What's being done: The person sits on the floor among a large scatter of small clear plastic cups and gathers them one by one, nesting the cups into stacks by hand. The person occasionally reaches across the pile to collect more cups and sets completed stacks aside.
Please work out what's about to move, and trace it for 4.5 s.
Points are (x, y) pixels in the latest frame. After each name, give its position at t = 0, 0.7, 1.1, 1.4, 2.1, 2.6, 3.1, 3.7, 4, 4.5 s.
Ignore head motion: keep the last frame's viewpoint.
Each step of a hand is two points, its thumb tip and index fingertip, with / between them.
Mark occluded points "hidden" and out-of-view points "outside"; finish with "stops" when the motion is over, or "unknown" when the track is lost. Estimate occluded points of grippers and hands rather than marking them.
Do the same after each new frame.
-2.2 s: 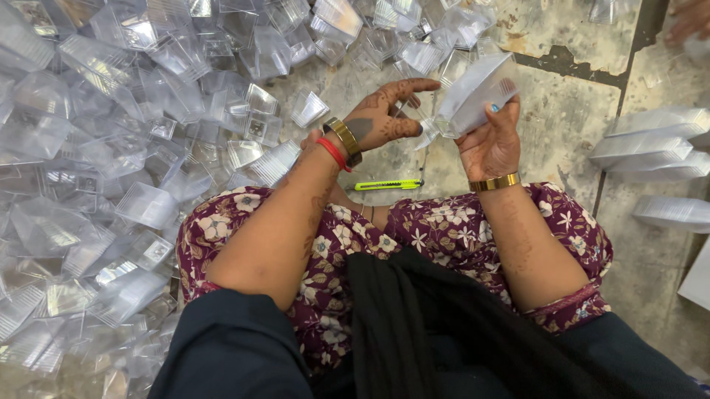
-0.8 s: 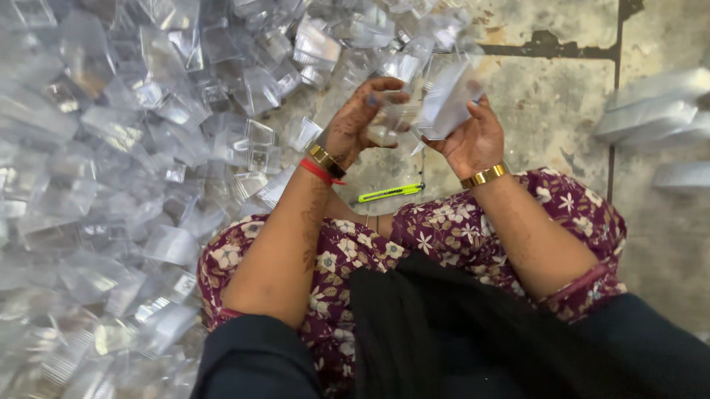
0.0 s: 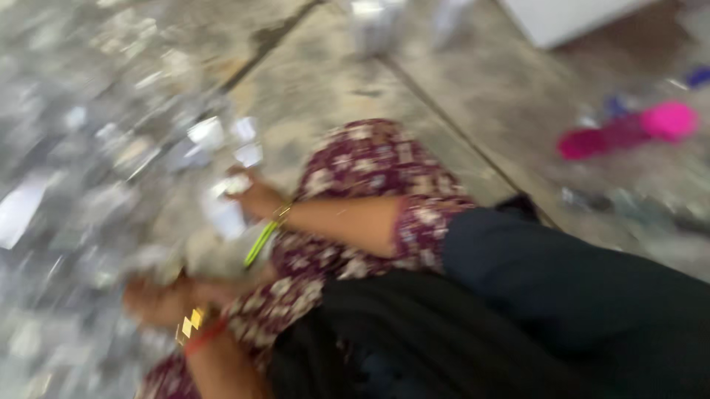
stack of clear plastic cups: (225, 208) (232, 211) (222, 203) (232, 217) (217, 232) (216, 234) (203, 229) (206, 234) (229, 233) (242, 280)
clear plastic cup: hidden hidden hidden hidden (143, 226) (215, 192) hidden hidden hidden hidden
clear plastic cup: hidden hidden hidden hidden hidden hidden hidden (192, 201) (196, 188) (260, 218)
left hand: (137, 276)/(121, 266) (403, 255)/(377, 183) (232, 285)/(210, 261) (34, 295)/(8, 295) (176, 225)/(178, 220) (210, 195)/(213, 188) (140, 205)/(108, 202) (189, 212)/(171, 212) (183, 194)/(169, 185) (257, 220)/(240, 204)
right hand: (208, 191)/(217, 164) (198, 208)/(205, 170) (203, 193)/(201, 173) (241, 170)/(216, 168) (249, 167)/(241, 164) (257, 192)/(234, 160) (248, 155)/(234, 150) (246, 132)/(235, 157) (247, 159)/(249, 160) (265, 226)/(235, 206)

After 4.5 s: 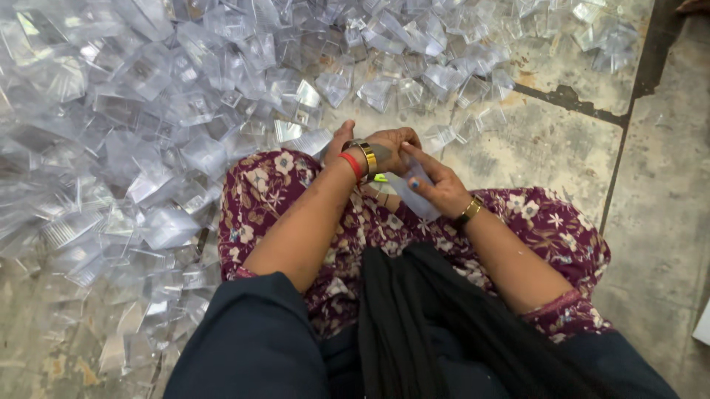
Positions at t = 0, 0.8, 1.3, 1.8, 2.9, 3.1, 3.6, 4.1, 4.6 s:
stack of clear plastic cups: (415, 191) (505, 138) (622, 195) hidden (589, 194) stops
left hand: (406, 165)/(408, 142) (399, 102)/(391, 85) (451, 156)/(449, 133) (471, 171)/(471, 161) (405, 103)/(407, 89) (405, 134)/(412, 131) (394, 156)/(390, 143) (366, 109)/(361, 108) (371, 107)/(380, 85)
right hand: (416, 176)/(412, 140) (505, 118)/(502, 96) (571, 189)/(581, 187) (458, 37)/(494, 3) (433, 129)/(430, 122) (434, 171)/(434, 170) (424, 166)/(431, 150) (410, 160)/(415, 129) (429, 157)/(427, 146)

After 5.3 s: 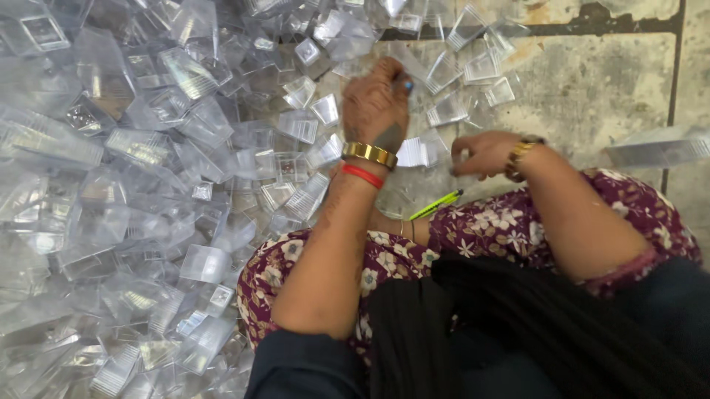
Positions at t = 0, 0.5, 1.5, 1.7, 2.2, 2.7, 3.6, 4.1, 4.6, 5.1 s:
stack of clear plastic cups: hidden (462, 114) (472, 128) (464, 119) (452, 134) (469, 136) (457, 134) (452, 141) (463, 131) (456, 132)
clear plastic cup: hidden hidden hidden hidden hidden hidden hidden (385, 64) (390, 58) (427, 102)
left hand: (409, 84)/(405, 77) (441, 118)/(447, 108) (409, 131)/(425, 104) (330, 103)/(331, 93) (428, 102)/(434, 109) (398, 102)/(393, 104) (331, 83)/(321, 75) (414, 102)/(409, 86) (370, 72)/(369, 63) (418, 96)/(419, 85)
right hand: (457, 170)/(458, 160) (457, 130)/(453, 92) (472, 111)/(451, 88) (466, 113)/(453, 81) (446, 129)/(440, 94) (463, 103)/(460, 98) (445, 127)/(439, 94) (444, 140)/(432, 103) (457, 106)/(451, 90) (449, 136)/(451, 90)

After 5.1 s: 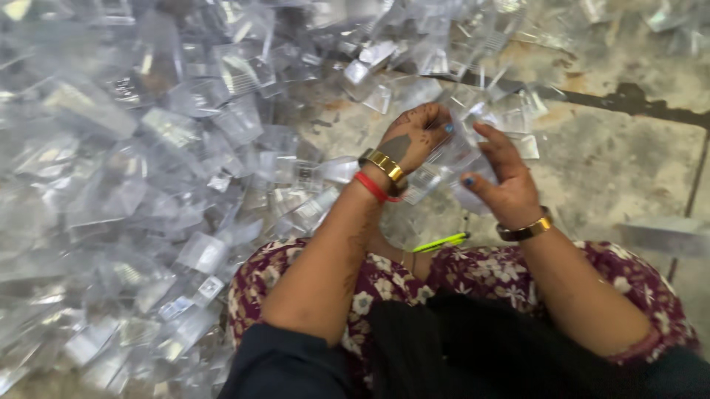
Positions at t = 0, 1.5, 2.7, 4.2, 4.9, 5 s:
stack of clear plastic cups: (475, 177) (475, 172) (492, 156) (487, 168) (473, 169) (474, 170)
clear plastic cup: hidden hidden hidden (416, 93) (461, 141) (461, 142)
left hand: (445, 134)/(448, 124) (452, 146)/(456, 144) (466, 96)/(471, 85) (405, 94)/(404, 90) (451, 140)/(462, 136) (453, 143)/(460, 142)
right hand: (467, 180)/(478, 136) (467, 164)/(480, 129) (499, 147)/(502, 117) (484, 146)/(483, 128) (468, 162)/(480, 119) (467, 163)/(479, 121)

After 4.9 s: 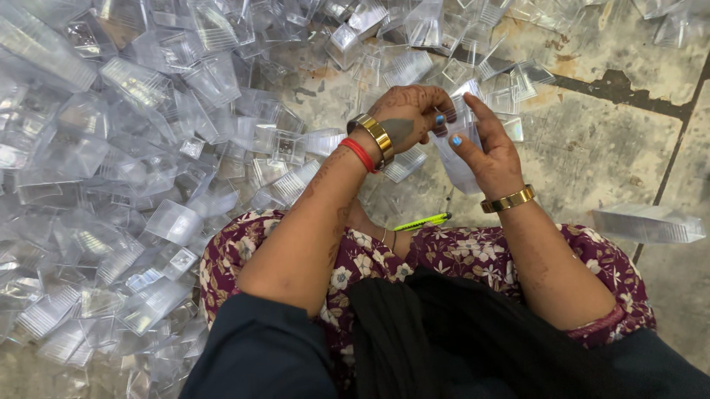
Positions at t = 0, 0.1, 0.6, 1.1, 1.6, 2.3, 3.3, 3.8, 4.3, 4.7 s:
stack of clear plastic cups: (458, 150) (459, 150) (457, 148) (456, 150) (463, 153) (457, 172) (456, 158) stops
left hand: (438, 117)/(449, 115) (440, 121)/(447, 120) (441, 116)/(446, 118) (388, 88)/(397, 77) (410, 66)/(402, 66) (409, 96)/(424, 90) (446, 99)/(449, 111) (336, 60)/(327, 34) (357, 80)/(355, 77) (404, 62)/(411, 43)
right hand: (454, 142)/(469, 99) (453, 143)/(467, 100) (450, 144)/(466, 101) (448, 143)/(463, 103) (485, 124)/(474, 105) (461, 133)/(458, 118) (450, 141)/(460, 105) (456, 133)/(462, 102) (451, 137)/(457, 105) (452, 137)/(460, 104)

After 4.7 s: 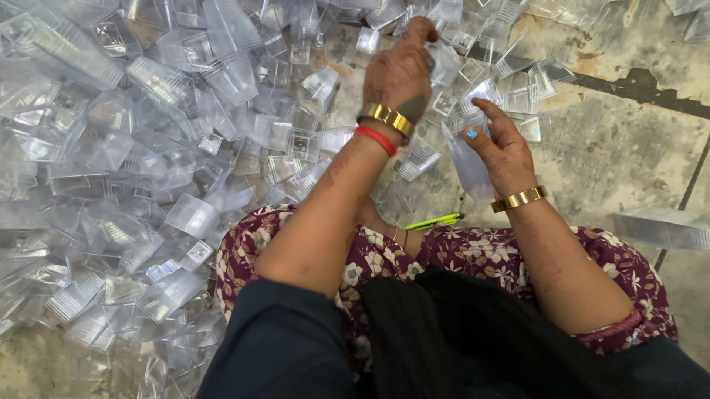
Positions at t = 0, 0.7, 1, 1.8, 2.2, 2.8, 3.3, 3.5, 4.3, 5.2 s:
stack of clear plastic cups: (470, 158) (471, 159) (470, 160) (462, 154) (463, 155) (477, 150) (487, 150) (489, 153) (514, 132) (355, 114)
clear plastic cup: (443, 67) (443, 67) (443, 67) (443, 67) (438, 61) (477, 107) hidden hidden hidden hidden
neon yellow utility knife: (434, 222) (434, 222) (434, 222) (434, 222) (434, 222) (434, 222) (434, 222) (434, 222) (434, 222) (407, 216)
left hand: (420, 60)/(427, 41) (459, 118)/(472, 114) (455, 126)/(470, 118) (387, 101)/(388, 76) (449, 62)/(419, 47) (469, 122)/(465, 121) (463, 105)/(484, 89) (477, 108)/(500, 91) (523, 163)/(506, 59) (313, 100)/(315, 75)
right hand: (467, 137)/(476, 103) (465, 138)/(480, 98) (464, 140)/(481, 98) (458, 141)/(474, 101) (460, 141)/(475, 102) (483, 129)/(496, 89) (532, 114)/(497, 87) (536, 112)/(491, 96) (575, 106)/(533, 77) (420, 194)/(416, 187)

